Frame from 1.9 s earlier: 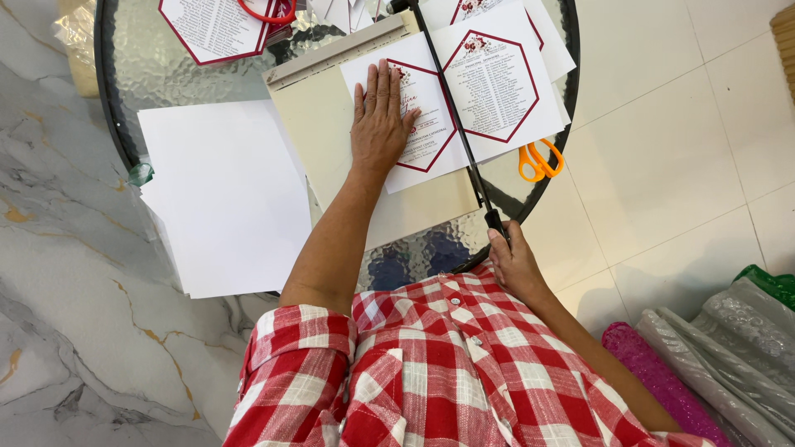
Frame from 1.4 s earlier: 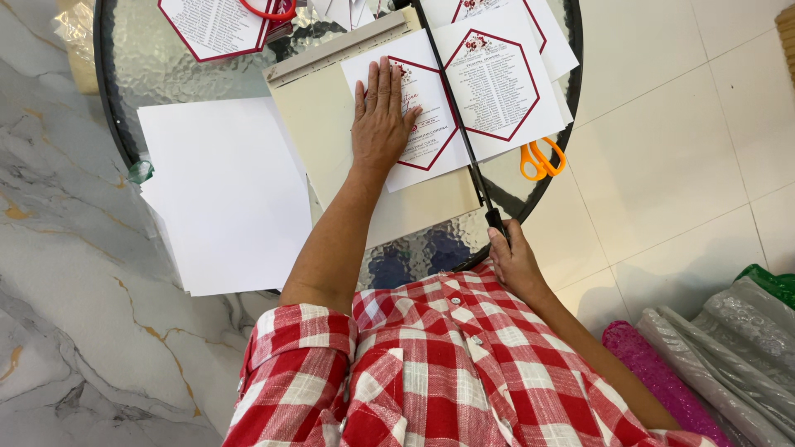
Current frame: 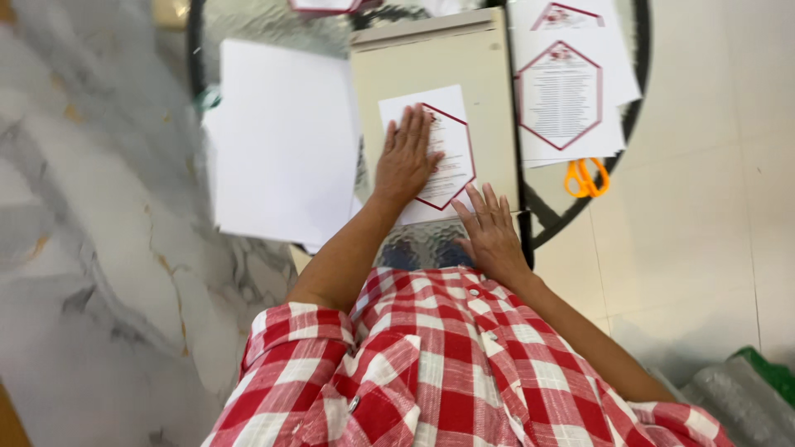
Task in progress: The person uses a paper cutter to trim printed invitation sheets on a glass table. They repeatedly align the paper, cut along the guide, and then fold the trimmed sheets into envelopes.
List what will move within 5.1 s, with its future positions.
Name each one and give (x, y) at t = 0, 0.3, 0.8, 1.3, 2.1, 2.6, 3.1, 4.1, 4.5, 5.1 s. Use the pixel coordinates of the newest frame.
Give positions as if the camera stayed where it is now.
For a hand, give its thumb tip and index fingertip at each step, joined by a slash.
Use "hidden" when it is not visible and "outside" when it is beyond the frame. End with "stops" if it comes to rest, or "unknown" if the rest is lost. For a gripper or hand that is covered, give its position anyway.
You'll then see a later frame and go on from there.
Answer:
invitation sheet with red hexagon print: (430, 154) (409, 180) (311, 209) (161, 260) (175, 286) (174, 280) (176, 276) (167, 256) (181, 279) (176, 267)
stack of white paper sheets: (283, 143) (283, 143) (283, 143) (283, 143) (283, 143) (281, 151) (275, 155) (262, 167) (272, 163) (272, 154)
left hand: (445, 153)/(430, 113) (421, 179)/(405, 143) (273, 229)/(280, 217) (153, 304)/(151, 300) (166, 323)/(164, 321) (163, 316)/(162, 313) (157, 311)/(154, 307) (146, 291)/(140, 285) (153, 310)/(149, 302) (147, 294)/(145, 284)
right hand: (455, 238)/(453, 201) (439, 234)/(420, 221) (355, 186)/(349, 181) (289, 252)/(258, 212) (269, 254)/(257, 210) (264, 255)/(259, 217) (275, 220)/(269, 212) (282, 210)/(253, 182) (295, 211)/(258, 205) (278, 229)/(246, 218)

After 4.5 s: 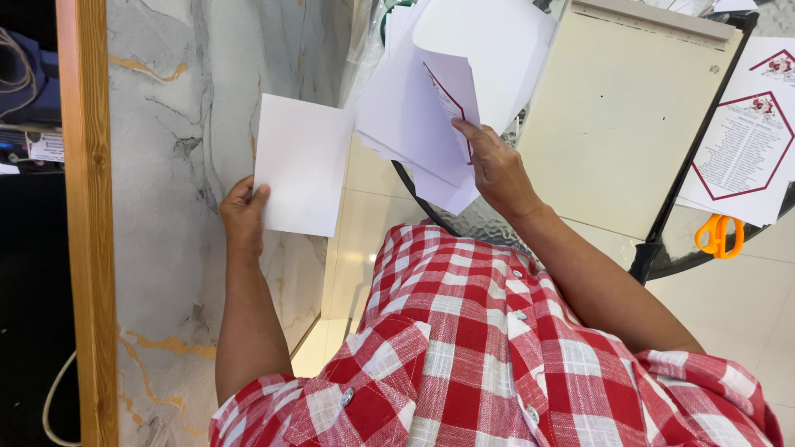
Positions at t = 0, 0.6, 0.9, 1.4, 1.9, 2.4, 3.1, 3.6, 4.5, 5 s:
invitation sheet with red hexagon print: (302, 165) (308, 151) (319, 152) (321, 153) (322, 149) (323, 149) (295, 144) (392, 108) hidden hidden
stack of white paper sheets: (450, 89) (463, 80) (468, 77) (466, 78) (468, 77) (467, 79) (467, 78) (472, 73) (448, 84) (446, 84)
left hand: (267, 183)/(264, 173) (274, 164)/(274, 153) (282, 162)/(282, 153) (287, 162)/(285, 152) (286, 157)/(285, 146) (287, 156)/(287, 146) (256, 164)/(255, 151) (362, 125)/(354, 112) (333, 106)/(376, 93) (366, 122)/(381, 117)
right hand: (477, 145)/(452, 122) (456, 155)/(435, 131) (426, 159)/(436, 127) (425, 161)/(427, 130) (421, 157)/(425, 126) (420, 154)/(424, 128) (449, 138)/(437, 122) (453, 142)/(440, 126) (409, 162)/(407, 122) (392, 162)/(410, 117)

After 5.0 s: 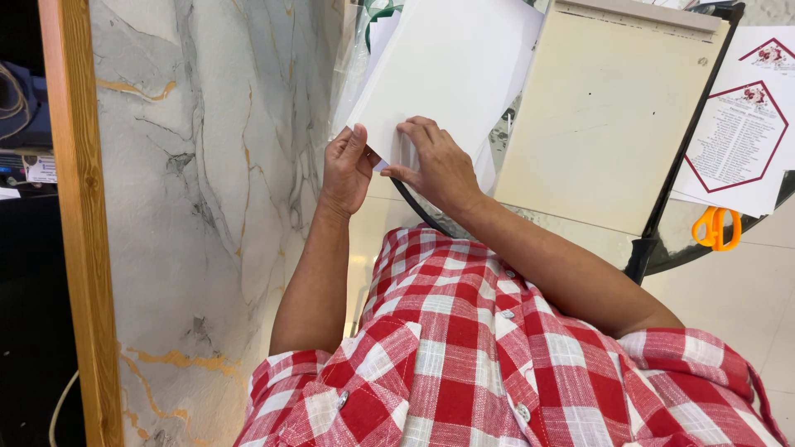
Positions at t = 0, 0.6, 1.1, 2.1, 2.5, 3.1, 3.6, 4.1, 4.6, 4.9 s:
black paper cutter blade arm: (682, 153) (682, 153) (682, 153) (682, 153) (682, 153) (682, 153) (682, 153) (682, 153) (724, 178) outside
invitation sheet with red hexagon print: (445, 77) (449, 77) (452, 76) (457, 69) (467, 52) (585, 156) (631, 148) (620, 128) (583, 145) (577, 148)
stack of white paper sheets: (437, 89) (439, 89) (440, 89) (422, 99) (428, 74) stops
left hand: (358, 132)/(373, 126) (350, 123)/(377, 119) (349, 121)/(376, 116) (345, 122)/(370, 117) (321, 113)/(298, 97) (592, 97)/(604, 42) (596, 131)/(612, 94) (584, 119)/(595, 76) (555, 126)/(576, 85) (550, 126)/(576, 88)
right hand: (384, 172)/(400, 126) (383, 171)/(406, 132) (386, 163)/(409, 130) (392, 140)/(399, 126) (437, 135)/(446, 140) (751, 124)/(745, 158) (789, 121)/(768, 138) (695, 236)/(682, 244) (653, 259)/(647, 261) (715, 268)/(693, 273)

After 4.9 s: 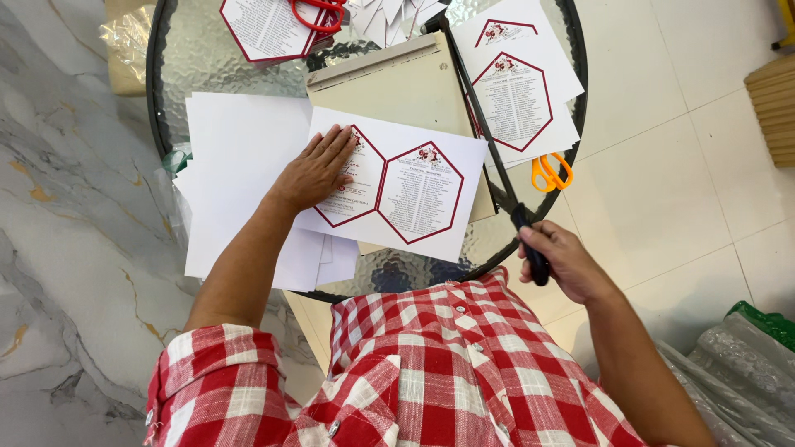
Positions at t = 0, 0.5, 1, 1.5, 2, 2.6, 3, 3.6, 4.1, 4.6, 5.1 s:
black paper cutter blade arm: (492, 149) (514, 121) (517, 105) (514, 102) (505, 109) (493, 118) (490, 121) (487, 126) (484, 128) stops
invitation sheet with red hexagon print: (390, 181) (425, 154) (462, 110) (466, 106) (467, 104) (462, 106) (460, 107) (454, 108) (451, 111) (446, 112) (443, 114)
left hand: (355, 179)/(355, 140) (395, 156)/(388, 116) (440, 120)/(425, 83) (440, 113)/(425, 75) stops
right hand: (522, 229)/(518, 237) (561, 195)/(541, 210) (547, 208)/(534, 215) (543, 208)/(529, 217) (533, 213)/(523, 224) (515, 219)/(514, 232) (511, 222)/(509, 231) (509, 222)/(505, 230) (507, 222)/(504, 230) stops

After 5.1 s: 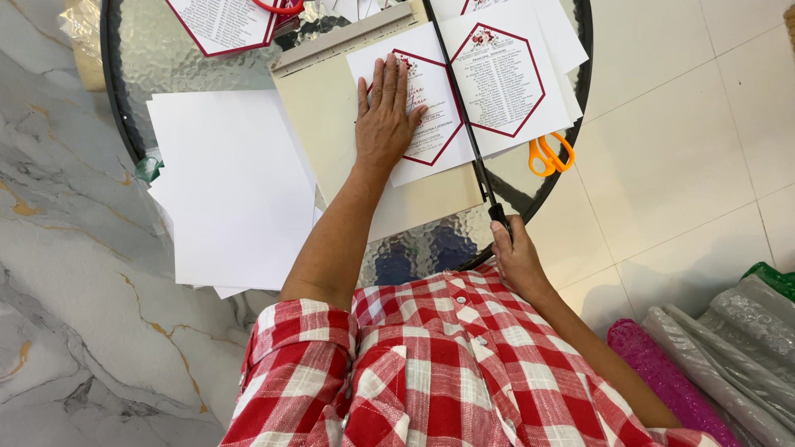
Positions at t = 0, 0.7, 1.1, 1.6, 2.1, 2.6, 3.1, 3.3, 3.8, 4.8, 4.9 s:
invitation sheet with red hexagon print: (426, 104) (417, 108) (388, 131) (365, 200) (303, 248) (140, 307) (186, 348) (198, 352) (204, 359) (187, 371) (178, 375)
stack of white paper sheets: (232, 189) (232, 189) (232, 189) (232, 189) (232, 189) (232, 189) (232, 189) (232, 189) (232, 189) (225, 200) (215, 207)
left hand: (425, 105)/(402, 63) (424, 106)/(403, 65) (400, 131)/(377, 90) (382, 196)/(355, 163) (263, 259)/(293, 253) (141, 357)/(140, 351) (188, 386)/(189, 381) (199, 389)/(204, 386) (203, 392)/(207, 386) (191, 407)/(191, 402) (183, 410)/(184, 406)
right hand: (493, 224)/(491, 229) (486, 223)/(488, 227) (475, 234)/(497, 212) (409, 250)/(381, 237) (335, 240)/(328, 246) (248, 288)/(224, 248) (219, 299)/(176, 275) (207, 306)/(163, 275) (207, 304)/(170, 267) (193, 297)/(154, 275) (190, 294)/(145, 279)

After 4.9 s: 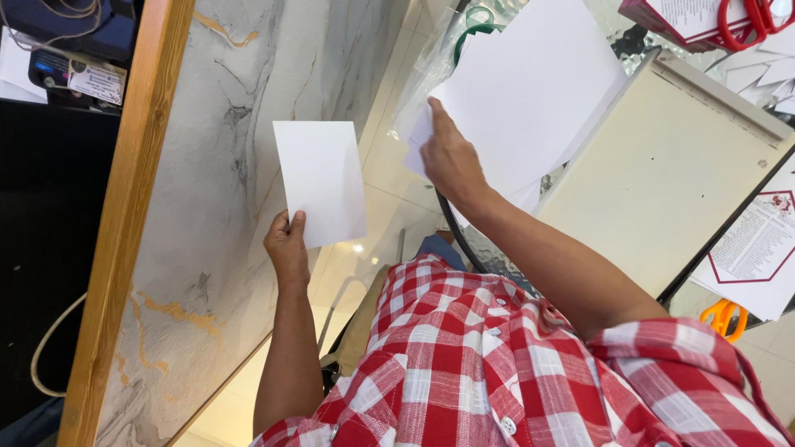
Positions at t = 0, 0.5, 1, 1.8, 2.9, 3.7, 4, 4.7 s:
invitation sheet with red hexagon print: (322, 183) (397, 149) (470, 135) (453, 160) (359, 174) (361, 163) (354, 163) (358, 171)
stack of white paper sheets: (524, 106) (527, 104) (540, 100) (535, 106) (523, 106) (518, 105) (516, 111) (517, 113)
left hand: (299, 212)/(300, 209) (351, 171)/(352, 164) (444, 134)/(443, 129) (422, 172)/(425, 149) (316, 198)/(313, 177) (318, 188)/(315, 169) (310, 188)/(308, 169) (317, 191)/(313, 173)
right hand: (434, 144)/(432, 98) (526, 140)/(549, 97) (556, 154)/(584, 116) (542, 143)/(530, 113) (468, 145)/(452, 123) (492, 129)/(495, 109) (519, 127)/(531, 105) (506, 135)/(514, 107)

